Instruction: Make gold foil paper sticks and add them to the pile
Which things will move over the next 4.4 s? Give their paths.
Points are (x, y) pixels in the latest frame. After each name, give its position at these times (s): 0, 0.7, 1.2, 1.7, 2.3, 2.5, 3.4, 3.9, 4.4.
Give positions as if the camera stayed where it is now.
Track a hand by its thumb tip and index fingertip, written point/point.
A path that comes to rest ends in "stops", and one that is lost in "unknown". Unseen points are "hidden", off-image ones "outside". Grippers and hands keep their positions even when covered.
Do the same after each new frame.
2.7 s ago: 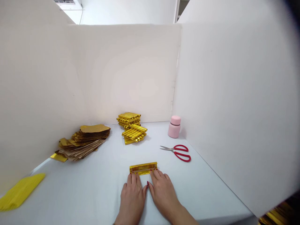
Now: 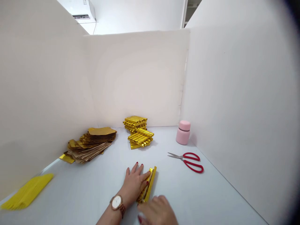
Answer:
gold foil paper sheet: (148, 186) (146, 181) (146, 179) (147, 171) stops
left hand: (145, 180)/(151, 173) (143, 175)/(148, 168) (137, 185)/(144, 182) (141, 175)/(144, 178) (141, 178)/(144, 175) (144, 182)/(145, 175) (137, 174)/(142, 170) (137, 176)/(139, 165) (136, 175)/(140, 176)
right hand: (140, 211)/(139, 212) (159, 184)/(153, 182) (158, 184)/(152, 181) (153, 166)/(149, 164) (152, 174)/(145, 172) (151, 173)/(146, 172) (157, 168)/(152, 166) (158, 169)/(153, 166) (155, 172)/(151, 167)

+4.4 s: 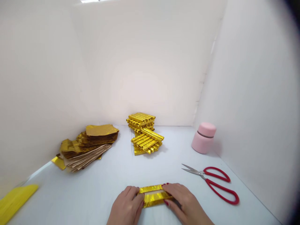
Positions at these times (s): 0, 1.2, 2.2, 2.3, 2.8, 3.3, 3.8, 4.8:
gold foil paper sheet: (154, 196) (157, 196) (158, 194) (157, 194) (157, 194) (157, 189) stops
left hand: (139, 198)/(145, 200) (139, 197)/(149, 194) (137, 201)/(150, 192) (140, 201)/(151, 196) (142, 207)/(148, 204) (142, 198)/(149, 195) (140, 193)/(145, 199) (149, 213)/(155, 195)
right hand: (167, 198)/(160, 189) (173, 198)/(167, 191) (174, 195)/(167, 195) (175, 195)/(168, 197) (174, 200)/(167, 193) (175, 191)/(169, 192) (173, 186)/(174, 194) (175, 188)/(169, 184)

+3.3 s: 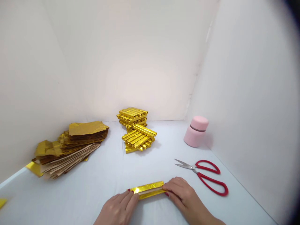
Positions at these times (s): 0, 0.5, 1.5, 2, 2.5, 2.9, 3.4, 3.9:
left hand: (131, 203)/(140, 198) (130, 196)/(136, 202) (141, 215)/(147, 195) (139, 223)/(149, 199) (121, 196)/(124, 199) (124, 197)/(124, 204) outside/(155, 191) outside/(149, 192)
right hand: (167, 190)/(161, 191) (165, 184)/(166, 193) (167, 186)/(162, 183) (153, 220)/(148, 188) (158, 213)/(151, 184) (159, 212)/(153, 184) (159, 212)/(152, 185) (168, 217)/(158, 188)

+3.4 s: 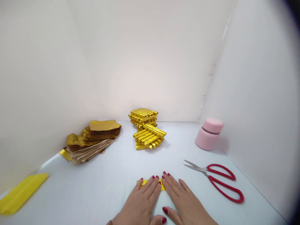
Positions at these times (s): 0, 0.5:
left hand: (166, 220)/(163, 186) (154, 214)/(158, 186)
right hand: (167, 206)/(161, 181) (175, 212)/(167, 185)

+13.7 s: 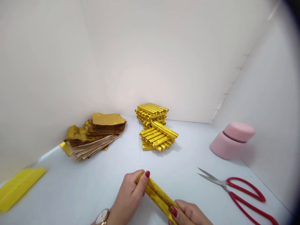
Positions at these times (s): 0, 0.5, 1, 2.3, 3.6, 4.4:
gold foil paper sheet: (158, 197) (172, 197) (180, 200) (180, 207) (173, 193) (172, 200)
left hand: (150, 171)/(145, 190) (163, 200)/(151, 211) (173, 212)/(156, 218) (180, 211)/(164, 221) (164, 190)/(160, 196) (170, 200)/(173, 204)

